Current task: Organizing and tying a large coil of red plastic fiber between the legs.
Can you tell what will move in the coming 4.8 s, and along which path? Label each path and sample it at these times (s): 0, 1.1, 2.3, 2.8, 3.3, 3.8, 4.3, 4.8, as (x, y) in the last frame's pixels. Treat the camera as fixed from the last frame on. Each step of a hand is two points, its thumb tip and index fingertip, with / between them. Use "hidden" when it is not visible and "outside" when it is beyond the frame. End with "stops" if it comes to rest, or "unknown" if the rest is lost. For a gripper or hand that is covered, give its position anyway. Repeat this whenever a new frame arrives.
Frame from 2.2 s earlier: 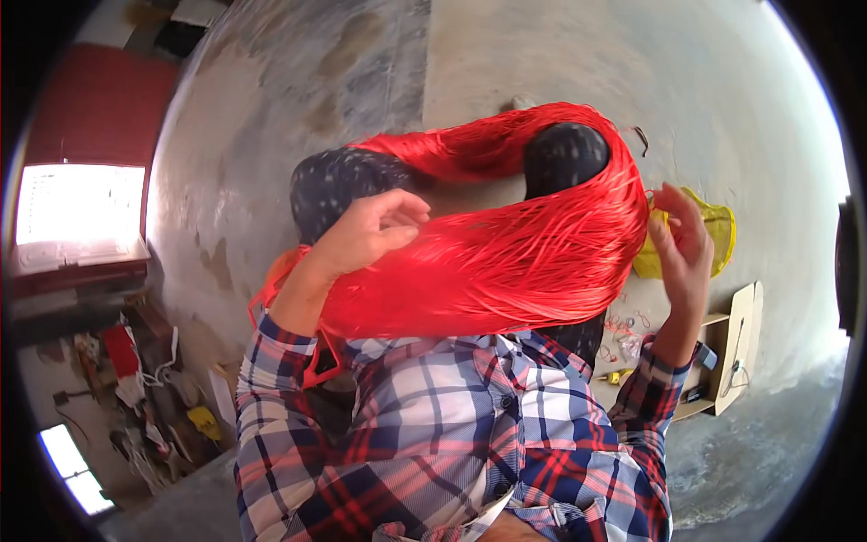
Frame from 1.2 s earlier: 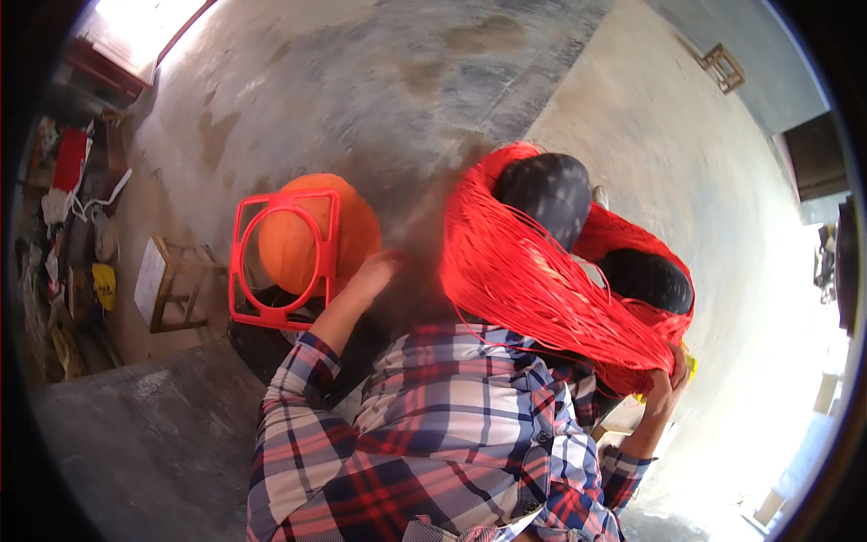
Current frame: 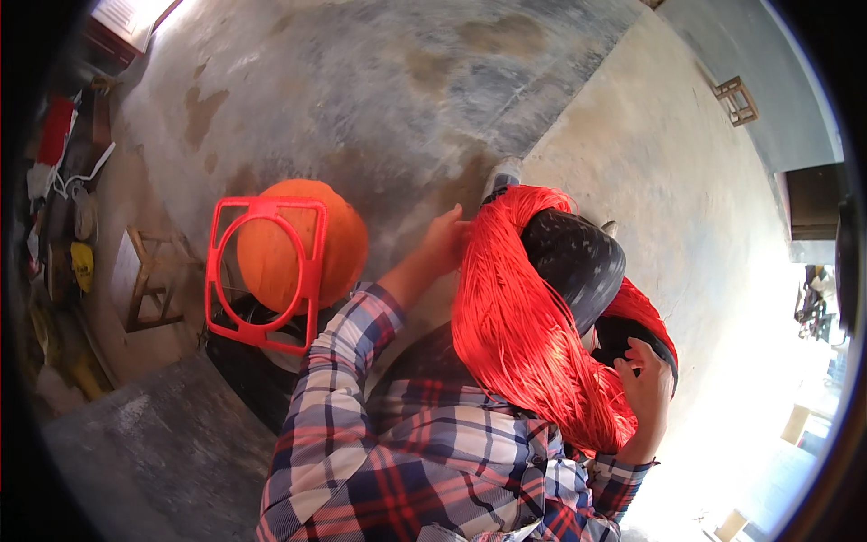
large coil of red plastic fiber: (528, 346) (640, 390) (640, 387) (577, 378) (583, 383) (581, 381) (602, 386) (624, 395)
right hand: (622, 363)/(634, 342) (637, 360)/(641, 350) (626, 368)/(628, 358) (616, 376)/(630, 362) (607, 378)/(623, 360) (619, 378)/(624, 369) (614, 381)/(629, 356) (638, 409)/(657, 379)

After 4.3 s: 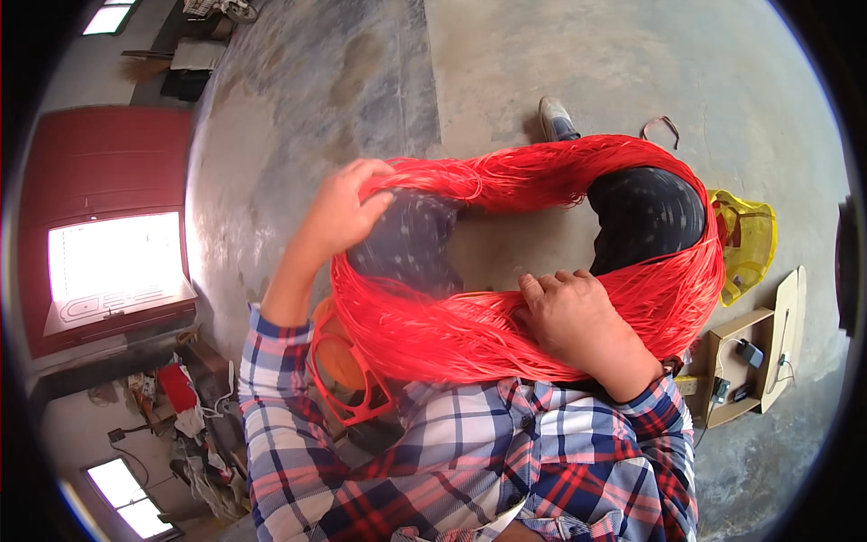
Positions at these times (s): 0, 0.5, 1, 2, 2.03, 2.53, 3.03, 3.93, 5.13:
large coil of red plastic fiber: (481, 336) (489, 337) (529, 320) (548, 305) (550, 303) (583, 284) (572, 265) (544, 254) (577, 255)
left hand: (385, 197)/(389, 172) (421, 327)/(417, 312) (451, 320)/(454, 271) (446, 309)/(459, 279) (449, 313)/(463, 278) (546, 305)/(553, 247) (523, 284)/(507, 288) (506, 260)/(490, 282) (547, 284)/(539, 264)
right hand: (524, 315)/(531, 277) (530, 340)/(538, 290) (630, 278)/(629, 262) (658, 305)/(656, 266) (661, 303)/(657, 264) (663, 252)/(660, 213) (610, 285)/(632, 234) (631, 234)/(628, 232) (642, 263)/(649, 223)

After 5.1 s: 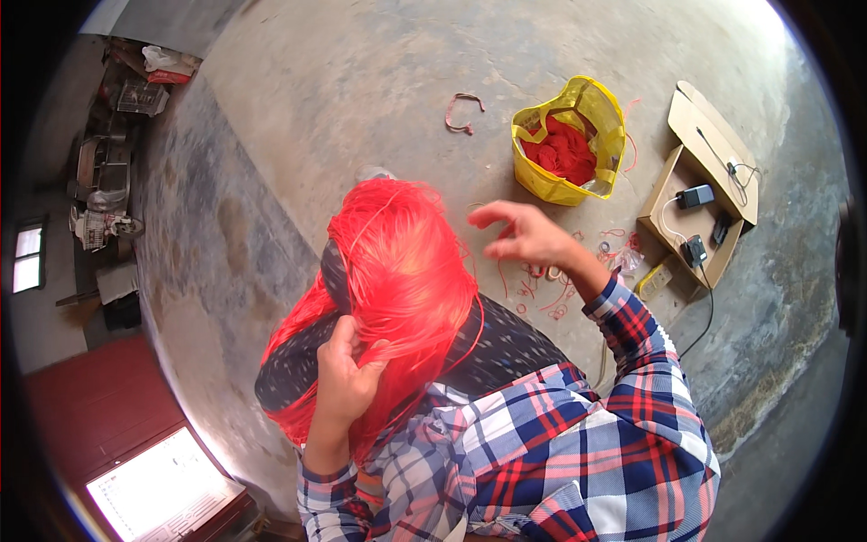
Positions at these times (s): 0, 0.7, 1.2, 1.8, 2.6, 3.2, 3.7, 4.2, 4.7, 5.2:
large coil of red plastic fiber: (400, 305) (401, 303) (400, 313) (404, 309) (398, 320) (397, 309) (395, 307) (397, 310) (382, 337) (380, 358)
left hand: (388, 344)/(376, 334) (356, 337)/(372, 314) (349, 333)/(364, 306) (343, 330)/(357, 304) (361, 371)/(336, 325) (364, 370)/(380, 353) (363, 369)/(384, 354) (365, 367)/(382, 350) (369, 360)/(381, 338) (368, 341)/(393, 307)
right hand: (490, 247)/(473, 209) (438, 183)/(429, 176) (462, 280)/(470, 294) (506, 181)/(500, 179) (499, 217)/(499, 198) (485, 263)/(483, 266) (458, 255)/(448, 259) (510, 260)/(511, 266) (748, 306)/(763, 295) (710, 390)/(710, 385)

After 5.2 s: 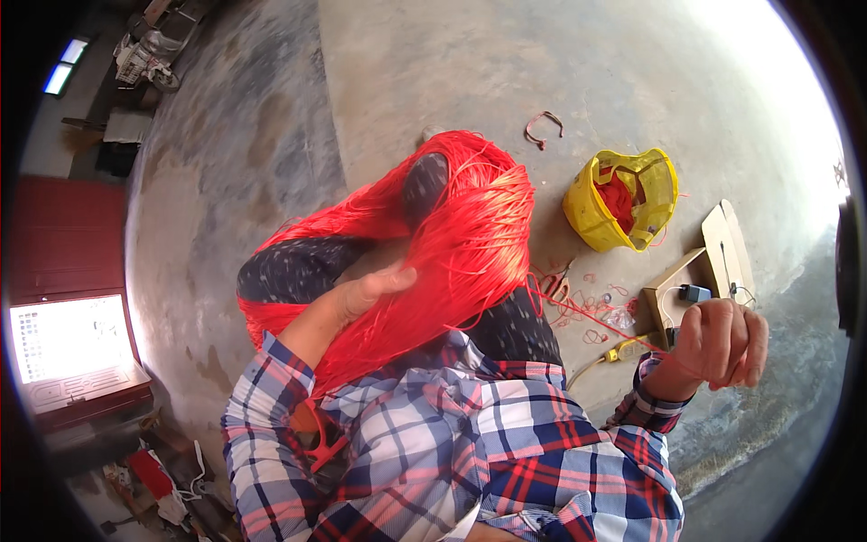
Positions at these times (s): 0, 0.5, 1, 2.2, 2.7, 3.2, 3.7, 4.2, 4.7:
large coil of red plastic fiber: (440, 285) (449, 292) (383, 226) (465, 330) (456, 338) (466, 345) (445, 282) (477, 336) (455, 317)
left hand: (411, 270)/(432, 255) (411, 358)/(452, 346) (333, 267)/(404, 244) (410, 298)/(446, 292) (418, 279)/(433, 258) (446, 321)/(440, 331) (407, 257)/(427, 277) (457, 325)/(441, 339) (406, 289)/(413, 299)
right hand: (741, 388)/(740, 386) (717, 318)/(723, 317) (573, 382)/(559, 378) (410, 250)/(412, 248) (422, 294)/(407, 260) (485, 250)/(467, 200) (437, 151)/(425, 106) (507, 249)/(505, 211) (597, 283)/(597, 272)

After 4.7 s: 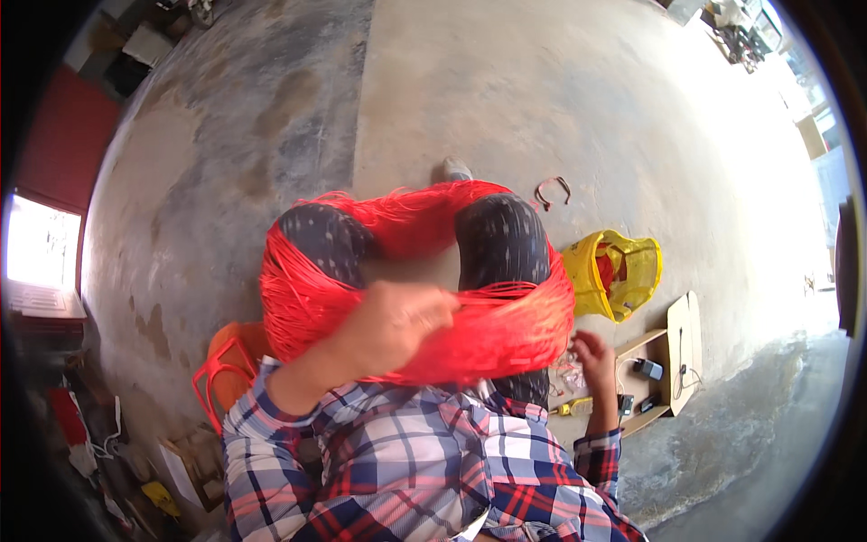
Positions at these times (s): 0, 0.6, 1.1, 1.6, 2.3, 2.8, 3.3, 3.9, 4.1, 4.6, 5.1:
large coil of red plastic fiber: (454, 346) (446, 328) (448, 338) (436, 332) (413, 326) (400, 325) (425, 319) (432, 333) (439, 350) (425, 361) (442, 372)
left hand: (451, 309)/(446, 320) outside/(372, 71) (391, 326)/(370, 327) (392, 302)/(395, 297) (132, 150)/(138, 155) outside outside (385, 306)/(367, 303) (352, 342)/(353, 345) (314, 321)/(307, 331) (272, 307)/(262, 311)
right hand: (576, 341)/(576, 332) (533, 289)/(518, 283) (680, 110)/(657, 107) (664, 96)/(654, 91) (550, 156)/(542, 161) (406, 117)/(413, 96) (610, 71)/(598, 83) (652, 172)/(639, 186) (581, 246)/(566, 251) (532, 313)/(536, 330) (687, 221)/(674, 234)

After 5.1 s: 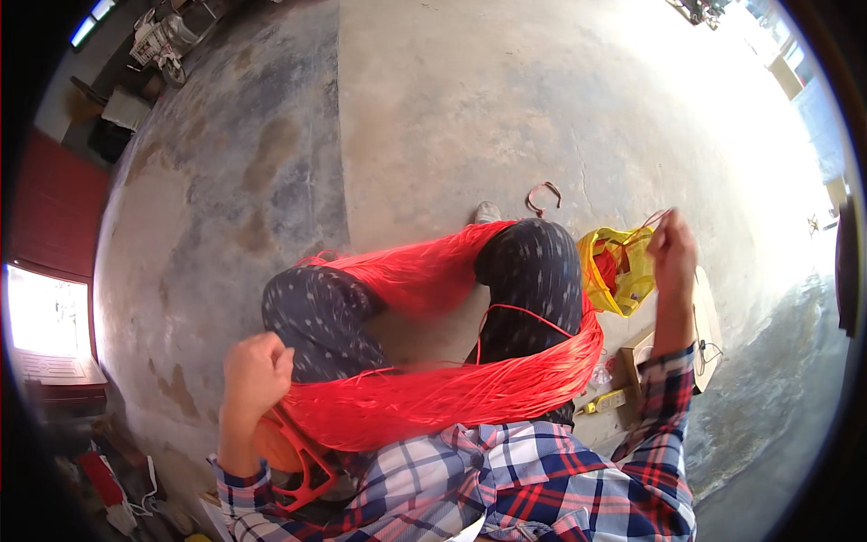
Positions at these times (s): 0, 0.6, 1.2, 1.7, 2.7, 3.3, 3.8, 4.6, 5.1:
large coil of red plastic fiber: (440, 400) (459, 405) (471, 397) (456, 382) (444, 382) (451, 384) (447, 390) (421, 387) (408, 394)
left hand: (285, 355)/(276, 359) (505, 181)/(509, 181) (141, 78)/(148, 98) (268, 146)/(280, 157) (465, 169)/(472, 193) (469, 242)/(466, 247) (260, 140)/(273, 144) (145, 238)/(151, 229) (258, 276)/(267, 287)
right hand: (676, 211)/(664, 227) (450, 54)/(456, 77) (623, 249)/(626, 264) unknown

